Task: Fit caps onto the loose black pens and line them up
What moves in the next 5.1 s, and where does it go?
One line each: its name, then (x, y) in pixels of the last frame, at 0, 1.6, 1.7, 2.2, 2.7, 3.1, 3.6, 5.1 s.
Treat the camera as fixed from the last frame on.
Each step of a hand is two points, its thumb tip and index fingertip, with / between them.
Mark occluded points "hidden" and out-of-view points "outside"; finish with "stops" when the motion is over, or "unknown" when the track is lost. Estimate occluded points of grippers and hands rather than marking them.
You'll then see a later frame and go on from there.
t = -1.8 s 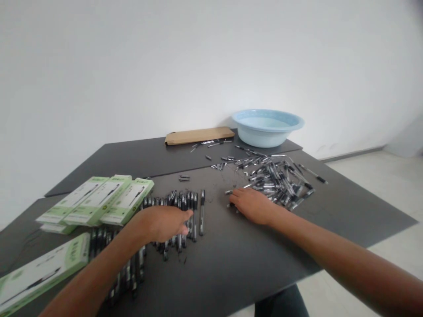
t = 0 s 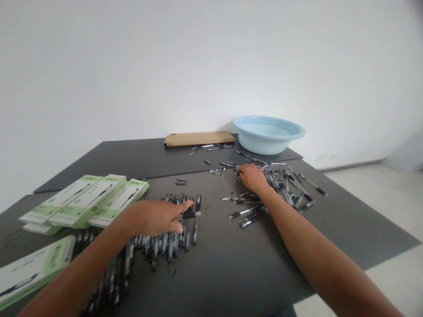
clear pen barrel with black grip: (183, 217) (183, 228) (180, 222) (179, 216) (177, 211) (177, 212) (174, 213) (179, 213)
thin ink refill: hidden (228, 166) (228, 165) (220, 184) (216, 190) (216, 190) (208, 200) hidden
left hand: (180, 228)/(190, 201) (176, 237)/(190, 217) (174, 232)/(187, 211) unknown
right hand: (241, 172)/(239, 172) (234, 173)/(233, 173) (236, 168)/(233, 164) (227, 176)/(228, 178) (222, 184)/(224, 185) (221, 185)/(222, 187) (214, 203)/(214, 200) (246, 178)/(245, 179)

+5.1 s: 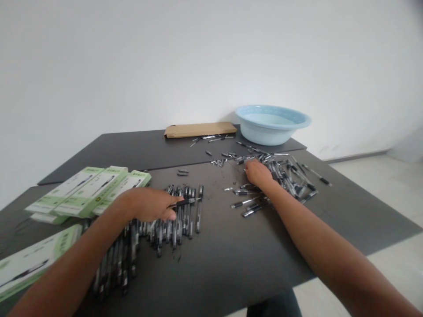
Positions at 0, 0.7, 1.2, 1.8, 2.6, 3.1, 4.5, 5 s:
small silver pen tip: hidden hidden (221, 191) (200, 201) (200, 204) (199, 204) (202, 206) (201, 208)
left hand: (174, 215)/(181, 199) (175, 215)/(180, 204) (174, 216)/(169, 220) (174, 220)/(174, 220) (179, 221)/(182, 213) (177, 220)/(183, 212) (179, 223)/(185, 216) (178, 223)/(184, 217)
right hand: (248, 169)/(247, 170) (255, 161)/(254, 157) (222, 178)/(225, 175) (205, 203)/(206, 200) (200, 210)/(201, 207) (200, 216)/(200, 199) (201, 216)/(203, 206) (200, 214)/(201, 209)

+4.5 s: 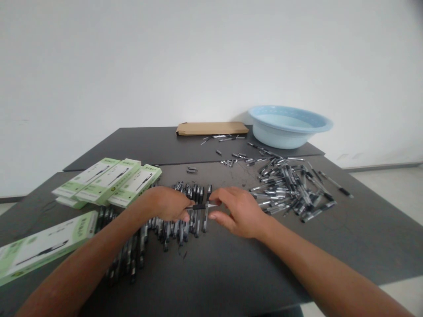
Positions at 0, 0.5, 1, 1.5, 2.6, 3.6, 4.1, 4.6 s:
clear pen barrel with black grip: (192, 207) (193, 207) (191, 206) (189, 204) (187, 198) (189, 201) (189, 203) (193, 205)
small silver pen tip: (211, 205) (210, 207) (210, 204) (210, 200) (207, 194) hidden hidden hidden
clear and black pen cap: hidden hidden hidden hidden (223, 186) (209, 198) (212, 200) (212, 204)
left hand: (187, 220)/(193, 213) (187, 219)/(192, 214) (186, 218)/(192, 209) (184, 215)/(190, 201) (182, 210)/(187, 204) (186, 215)/(192, 204) (184, 214)/(192, 200) (186, 215)/(194, 202)
right hand: (210, 215)/(212, 205) (209, 213)/(210, 208) (215, 205)/(214, 194) (232, 161)/(237, 160) (224, 187)/(226, 184) (210, 201)/(209, 197) (210, 204)/(207, 201) (207, 210)/(205, 204)

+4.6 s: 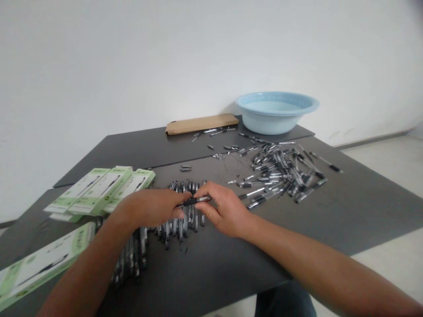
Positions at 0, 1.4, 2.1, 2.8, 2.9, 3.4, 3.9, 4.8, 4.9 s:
clear pen barrel with black grip: (184, 203) (191, 195) (189, 209) hidden hidden hidden hidden hidden hidden
clear and black pen cap: (202, 199) (194, 175) hidden hidden hidden hidden hidden hidden hidden
left hand: (180, 214)/(189, 200) (187, 220)/(189, 192) (183, 220)/(187, 196) (188, 224)/(192, 201) (188, 224)/(192, 202) (188, 226)/(193, 204) (188, 226)/(192, 205) (189, 226)/(191, 208) (189, 228)/(191, 209)
right hand: (199, 206)/(196, 200) (191, 183)/(197, 187) (196, 194)/(200, 196) (246, 187)/(245, 188) (246, 188)/(245, 188) (246, 195)/(244, 192) stops

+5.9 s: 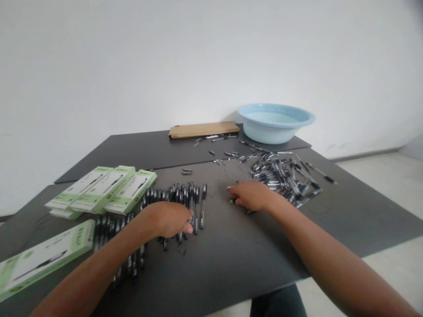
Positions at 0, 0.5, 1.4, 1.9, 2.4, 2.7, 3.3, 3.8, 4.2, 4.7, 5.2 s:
clear pen barrel with black grip: (235, 200) (231, 183) (238, 170) (238, 170) (237, 172) (237, 172) (235, 172) (234, 171) (226, 180) (215, 185) (205, 199)
left hand: (189, 228)/(191, 217) (189, 228)/(189, 220) (190, 230)/(191, 220) (190, 231)/(191, 221) (190, 231)/(191, 221) (190, 231)/(192, 221) (191, 231)/(192, 221) (188, 227)/(189, 218) (190, 223)/(193, 208) (203, 219)/(204, 190) (204, 221)/(206, 200)
right hand: (238, 203)/(236, 199) (228, 188)/(226, 184) (235, 172)/(236, 168) (235, 172)/(237, 169) (237, 171)/(239, 168) (238, 173)/(239, 169) (236, 174)/(237, 171) (235, 174)/(236, 171) (229, 177)/(231, 175) (219, 187)/(222, 184) (212, 206)/(211, 200)

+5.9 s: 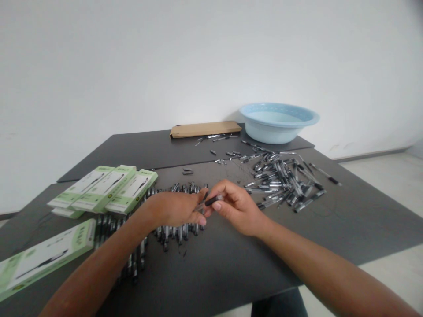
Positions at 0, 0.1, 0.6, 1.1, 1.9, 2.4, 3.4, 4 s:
clear pen barrel with black grip: (205, 204) (204, 204) (196, 203) (193, 200) (188, 201) (190, 206) (192, 210) (193, 211)
left hand: (204, 222)/(204, 206) (203, 220)/(204, 201) (195, 214)/(197, 187) (191, 213)/(192, 184) (187, 213)/(189, 186) (187, 217)/(192, 191) (184, 220)/(192, 198) (185, 220)/(191, 202)
right hand: (214, 207)/(211, 200) (214, 208)/(211, 200) (234, 181)/(226, 171) (244, 179)/(243, 180) (280, 171)/(281, 175) (284, 198)/(285, 199) (277, 203)/(275, 203) (263, 189)/(263, 188)

